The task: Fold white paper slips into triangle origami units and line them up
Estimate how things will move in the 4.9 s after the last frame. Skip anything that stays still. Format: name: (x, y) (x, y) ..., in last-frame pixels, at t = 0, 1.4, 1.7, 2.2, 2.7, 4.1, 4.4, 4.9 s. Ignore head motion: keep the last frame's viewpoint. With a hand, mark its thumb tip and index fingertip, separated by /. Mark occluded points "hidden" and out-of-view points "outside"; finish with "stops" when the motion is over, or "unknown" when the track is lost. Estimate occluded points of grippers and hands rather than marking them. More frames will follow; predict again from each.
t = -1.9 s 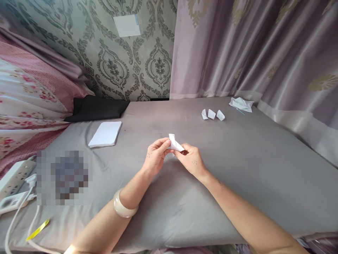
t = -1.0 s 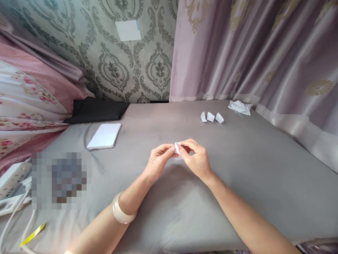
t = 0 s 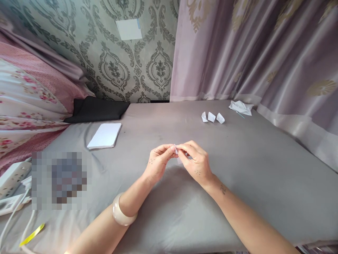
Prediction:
folded white paper slip: (177, 152) (174, 156) (177, 156) (178, 157) (176, 158) (173, 161) stops
right hand: (181, 150)/(175, 150) (182, 157)/(170, 151) (182, 149)/(177, 150) (180, 151)/(177, 155) stops

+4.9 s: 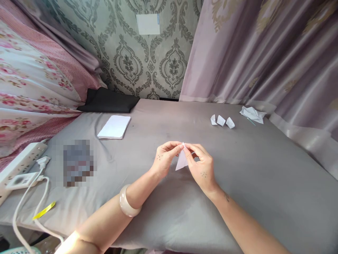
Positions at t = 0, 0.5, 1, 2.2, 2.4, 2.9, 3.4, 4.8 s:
folded white paper slip: (182, 159) (183, 159) (185, 163) (186, 161) (186, 157) (195, 144) (195, 144) (190, 146)
left hand: (184, 146)/(183, 146) (185, 147)/(183, 142) (184, 149)/(184, 152) (187, 143)/(180, 151) (189, 138)/(180, 147) (198, 150)/(193, 157) (191, 152)/(194, 146) (190, 147)/(190, 147)
right hand: (187, 149)/(182, 146) (185, 148)/(183, 146) (184, 148)/(182, 151) (185, 147)/(180, 155) (186, 145)/(181, 151) (198, 136)/(194, 141) (198, 135)/(195, 140) (195, 139)/(190, 144)

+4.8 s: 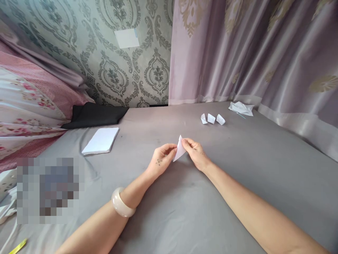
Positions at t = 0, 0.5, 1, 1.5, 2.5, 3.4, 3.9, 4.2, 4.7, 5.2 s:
folded white paper slip: (180, 149) (171, 145) (171, 147) (170, 148) (170, 152) (179, 157) (176, 151) (175, 151) (180, 153) (178, 152)
left hand: (179, 150)/(180, 149) (171, 150)/(170, 150) (170, 151)/(172, 142) (169, 151)/(171, 143) (173, 149)/(171, 143) (178, 150)/(180, 152) (174, 147)/(177, 149) (174, 147)/(176, 151) (179, 150)/(178, 153) (177, 148)/(175, 154)
right hand: (182, 140)/(180, 146) (173, 151)/(176, 146) (177, 151)/(178, 157) (177, 152)/(177, 159) (175, 144)/(173, 146) (178, 146)/(178, 149) (179, 148)/(176, 149) (177, 148)/(178, 151) (178, 145)/(177, 149) (175, 155)/(175, 152)

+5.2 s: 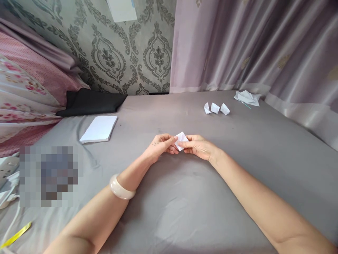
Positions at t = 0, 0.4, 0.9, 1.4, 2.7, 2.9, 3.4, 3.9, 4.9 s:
folded white paper slip: (181, 141) (180, 142) (179, 138) (178, 134) (179, 148) stops
left hand: (180, 138)/(177, 143) (178, 139)/(174, 147) (177, 134)/(170, 145) (175, 132)/(169, 143) (174, 145)/(178, 145) (173, 152)/(178, 150) (174, 149)/(176, 151) (172, 144)/(173, 148) (173, 145)/(171, 149)
right hand: (178, 144)/(177, 142) (177, 146)/(177, 143) (176, 145)/(176, 142) (178, 140)/(178, 140) (184, 144)/(181, 144) (189, 150)/(180, 149) (184, 150)/(182, 152) (187, 145)/(186, 150) (185, 144)/(188, 151)

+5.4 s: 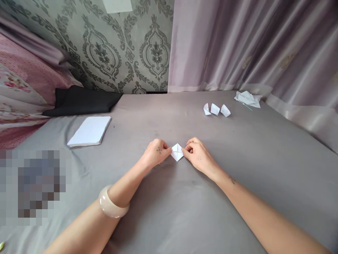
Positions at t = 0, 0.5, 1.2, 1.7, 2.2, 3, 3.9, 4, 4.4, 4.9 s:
folded white paper slip: (177, 152) (178, 152) (175, 152) (176, 151) (176, 150) (176, 151) (181, 143) (182, 146) (181, 147) (179, 149)
left hand: (170, 150)/(168, 154) (169, 149)/(176, 147) (168, 149)/(175, 150) (169, 149)/(170, 152) (169, 148)/(167, 152) (169, 148)/(166, 151) (182, 147)/(182, 146) (181, 148)/(182, 147) (176, 148)/(177, 148) (171, 153)/(172, 156)
right hand: (183, 149)/(187, 157) (185, 149)/(190, 151) (184, 158)/(178, 159) (179, 158)/(176, 152) (178, 159)/(175, 151) (179, 149)/(175, 144) (184, 147)/(187, 143) (185, 149)/(186, 141) (188, 148)/(183, 149) (185, 153)/(182, 156)

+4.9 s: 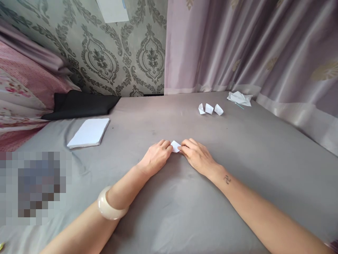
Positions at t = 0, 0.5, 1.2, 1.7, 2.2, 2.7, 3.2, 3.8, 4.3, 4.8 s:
left hand: (168, 150)/(169, 153) (168, 148)/(168, 153) (168, 147)/(167, 152) (168, 147)/(167, 153) (169, 147)/(166, 152) (169, 147)/(165, 152) (170, 148)/(177, 149) (167, 147)/(168, 143) stops
right hand: (182, 150)/(178, 152) (180, 145)/(180, 150) (180, 144)/(181, 150) (179, 145)/(181, 150) (179, 145)/(182, 150) (179, 144)/(183, 150) (185, 142)/(185, 145) (177, 155)/(173, 149) (176, 155)/(172, 150) (177, 154)/(173, 152)

